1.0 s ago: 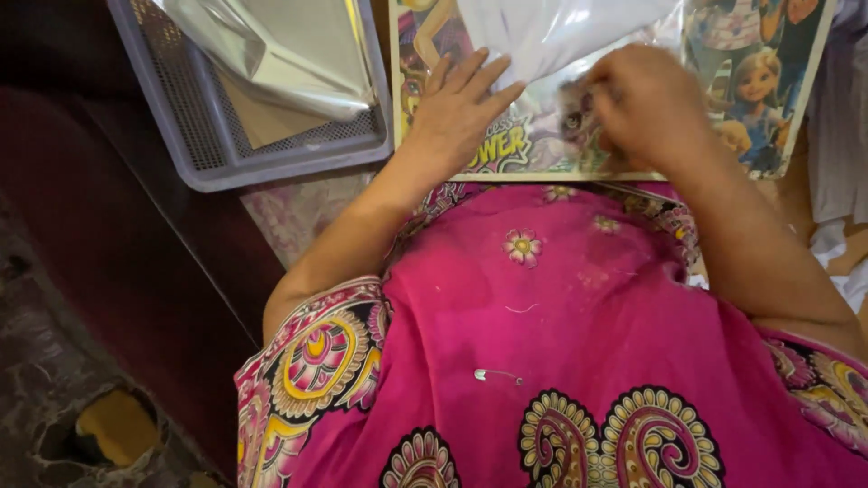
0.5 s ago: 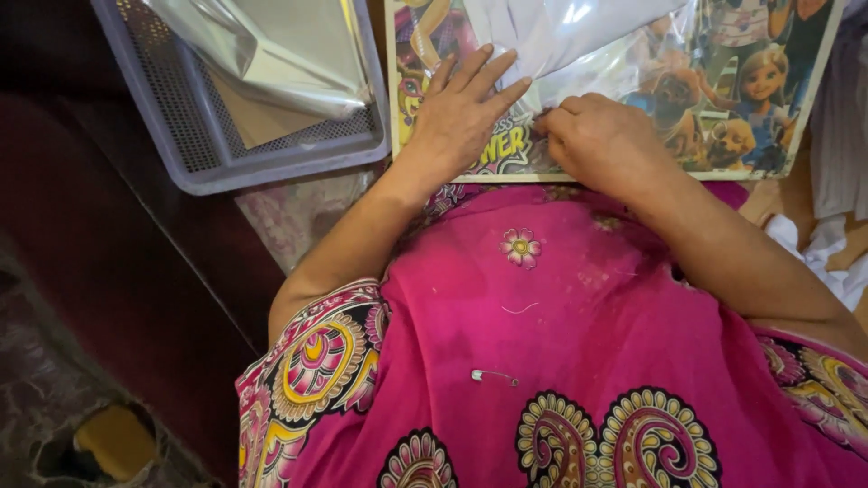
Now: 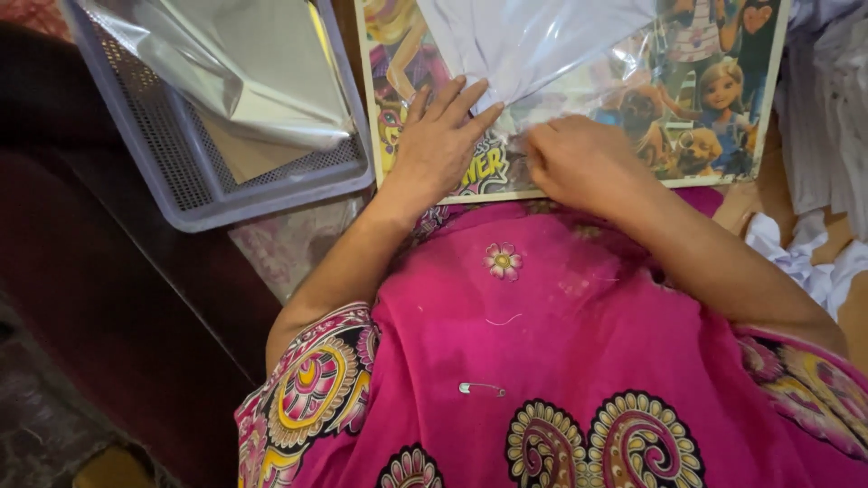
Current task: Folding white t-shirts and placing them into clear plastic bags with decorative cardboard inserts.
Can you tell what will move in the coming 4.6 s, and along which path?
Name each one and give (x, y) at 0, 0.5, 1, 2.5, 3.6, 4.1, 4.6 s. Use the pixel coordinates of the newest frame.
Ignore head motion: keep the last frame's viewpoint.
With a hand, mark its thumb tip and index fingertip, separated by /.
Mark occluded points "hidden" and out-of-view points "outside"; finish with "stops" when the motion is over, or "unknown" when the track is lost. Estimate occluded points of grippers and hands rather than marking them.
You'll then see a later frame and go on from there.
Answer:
white t-shirt in clear plastic bag: (542, 34) (536, 73) (520, 82) (543, 92) (504, 73) outside hidden
left hand: (471, 134)/(497, 106) (459, 156)/(474, 132) (436, 168)/(440, 166) (486, 198)/(482, 128) (503, 179)/(504, 189) (492, 223)/(510, 209) (472, 217)/(491, 202)
right hand: (540, 163)/(546, 158) (694, 298)/(689, 294) (588, 206)/(584, 153) (629, 137)/(645, 92) (542, 168)/(528, 175) outside outside

